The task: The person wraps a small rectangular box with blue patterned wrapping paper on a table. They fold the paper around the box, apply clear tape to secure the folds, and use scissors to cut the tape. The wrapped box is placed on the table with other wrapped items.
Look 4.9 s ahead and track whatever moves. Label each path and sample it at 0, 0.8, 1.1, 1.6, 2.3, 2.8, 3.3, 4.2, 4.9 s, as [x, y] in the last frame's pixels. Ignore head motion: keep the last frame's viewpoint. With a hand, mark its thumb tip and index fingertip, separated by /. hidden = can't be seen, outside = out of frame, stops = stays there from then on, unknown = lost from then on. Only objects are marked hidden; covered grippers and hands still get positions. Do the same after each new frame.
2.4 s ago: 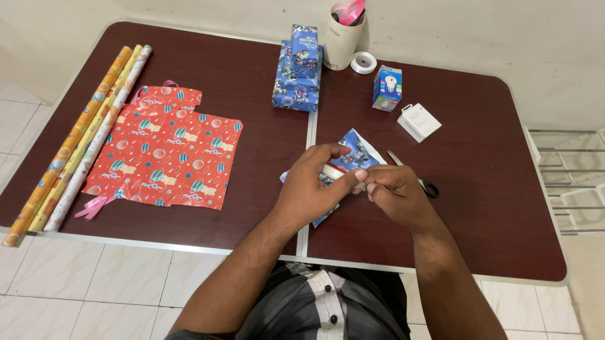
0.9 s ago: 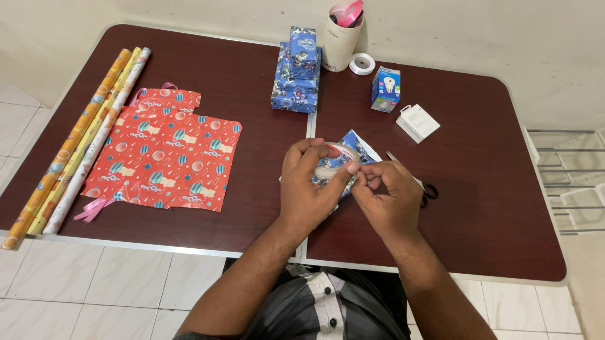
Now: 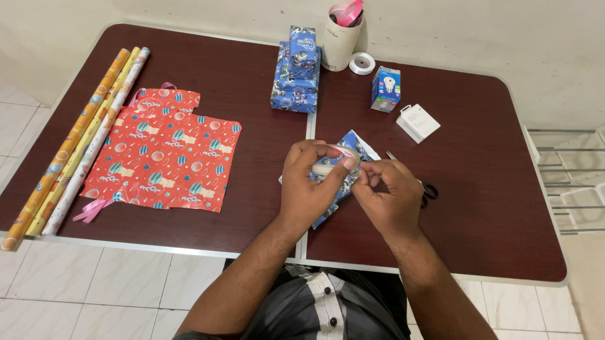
clear tape roll: [336, 161] [335, 162] [335, 166] [336, 166] [350, 167] [343, 156] [332, 146] [354, 150] [429, 159]
box partly wrapped in blue paper: [337, 178] [337, 178] [337, 178] [337, 178] [337, 178] [337, 178] [337, 178] [337, 178] [354, 174]
left hand: [350, 164]/[337, 156] [351, 168]/[337, 159] [350, 166]/[339, 161] [345, 158]/[339, 159] [347, 144]/[330, 126] [369, 177]/[367, 154] [360, 167]/[361, 147] [365, 172]/[366, 130] [363, 171]/[357, 134]
right hand: [358, 173]/[363, 167] [359, 166]/[364, 167] [359, 169]/[368, 170] [370, 169]/[368, 176] [386, 165]/[386, 171] [378, 162]/[377, 168] [372, 165]/[370, 170] [357, 180]/[357, 171] [418, 181]/[420, 173]

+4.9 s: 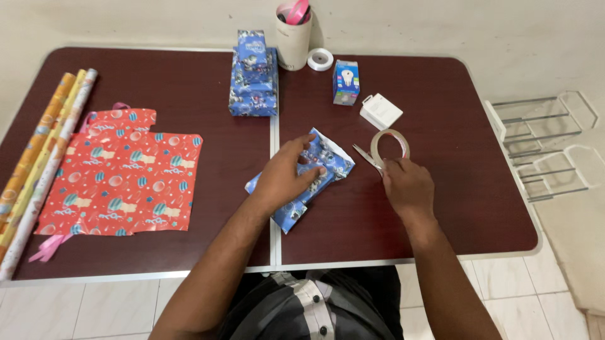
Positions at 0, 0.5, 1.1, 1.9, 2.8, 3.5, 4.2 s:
clear tape roll: [389, 148] [387, 152] [381, 152] [376, 155] stops
box partly wrapped in blue paper: [304, 178] [306, 178] [304, 178] [293, 178] [298, 181] [309, 159] [307, 166]
left hand: [323, 170]/[313, 132] [311, 174]/[304, 150] [317, 183]/[305, 158] [322, 189]/[312, 157] [326, 198]/[312, 156] [331, 177]/[310, 138] [305, 150]/[304, 139]
right hand: [384, 170]/[385, 163] [381, 170]/[382, 160] [369, 161]/[376, 142] [325, 155]/[329, 153] [324, 165]/[331, 161] [326, 145]/[325, 141] [326, 158]/[316, 136]

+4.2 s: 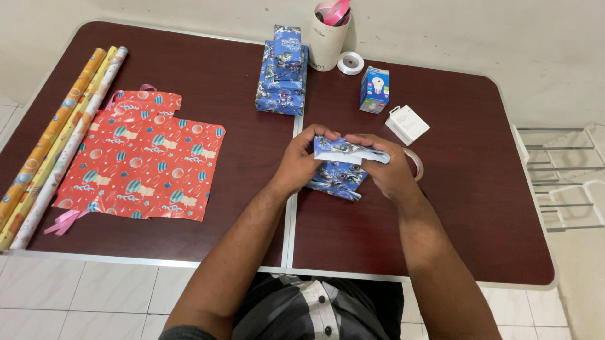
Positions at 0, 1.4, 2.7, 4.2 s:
left hand: [335, 150]/[336, 139] [335, 150]/[336, 141] [329, 150]/[338, 140] [343, 157]/[351, 140]
right hand: [354, 160]/[348, 138] [357, 150]/[351, 140] [367, 152]/[364, 125] [385, 142]/[387, 142]

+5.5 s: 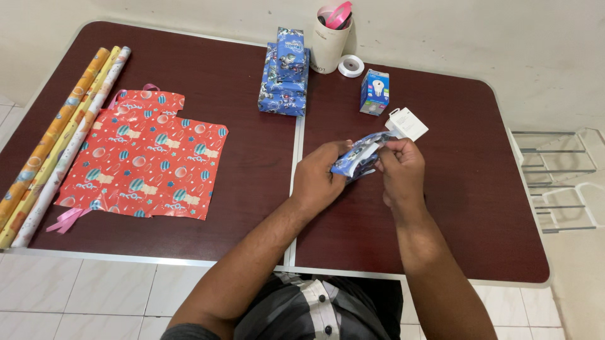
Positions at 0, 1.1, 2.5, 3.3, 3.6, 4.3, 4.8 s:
box partly wrapped in blue paper: [357, 158] [349, 147] [345, 152] [343, 156] [346, 154] [333, 156] [331, 157]
left hand: [344, 160]/[349, 145] [355, 173]/[353, 155] [363, 186]/[359, 171] [363, 187]/[359, 173] [362, 186]/[356, 172] [350, 181]/[343, 162] [354, 181]/[346, 160]
right hand: [382, 146]/[382, 147] [376, 147]/[378, 161] [383, 153]/[393, 156] [365, 183]/[378, 180] [366, 176]/[372, 177] [355, 166]/[348, 168] [351, 161]/[347, 165]

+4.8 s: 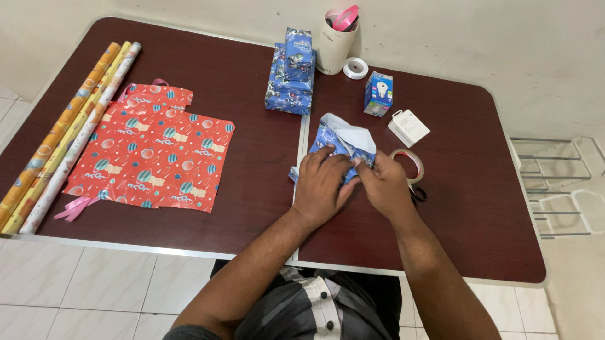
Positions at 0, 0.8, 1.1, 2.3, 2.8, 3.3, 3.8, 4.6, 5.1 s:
box partly wrapped in blue paper: [337, 155] [337, 175] [337, 173] [334, 180] stops
left hand: [360, 179]/[352, 158] [327, 152]/[330, 145] [321, 150]/[329, 143] [320, 167]/[328, 155] [314, 172]/[332, 156] [303, 181]/[327, 173] [304, 176]/[321, 176] [318, 177]/[322, 172] [322, 182]/[304, 135]
right hand: [357, 159]/[352, 164] [346, 166]/[344, 148] [351, 157]/[348, 155] [350, 168]/[342, 156] [344, 186]/[339, 163] [347, 188]/[343, 176] [364, 203]/[351, 184] [354, 180]/[346, 172] [353, 181]/[348, 168]

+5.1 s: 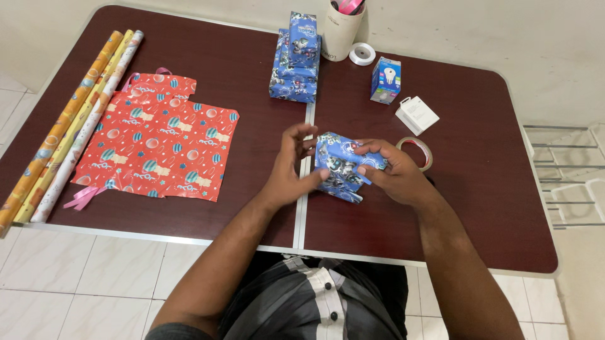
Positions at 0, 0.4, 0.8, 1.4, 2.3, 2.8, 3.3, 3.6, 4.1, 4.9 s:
clear tape roll: [413, 155] [413, 155] [413, 155] [413, 155] [413, 155] [413, 155] [413, 155] [413, 155] [421, 148] [386, 144]
box partly wrapped in blue paper: [342, 167] [341, 167] [340, 168] [340, 168] [346, 174] stops
left hand: [327, 171]/[310, 123] [326, 159]/[323, 148] [321, 162]/[316, 163] [322, 162]/[313, 165] [339, 155]/[326, 126] [345, 173]/[349, 156] stops
right hand: [360, 171]/[355, 157] [360, 172]/[355, 159] [359, 174]/[354, 161] [352, 172]/[354, 161] [364, 156]/[367, 147] [363, 159]/[365, 157] [394, 156]/[396, 157] [435, 165]/[436, 157] [410, 164]/[414, 161] [381, 161]/[383, 160]

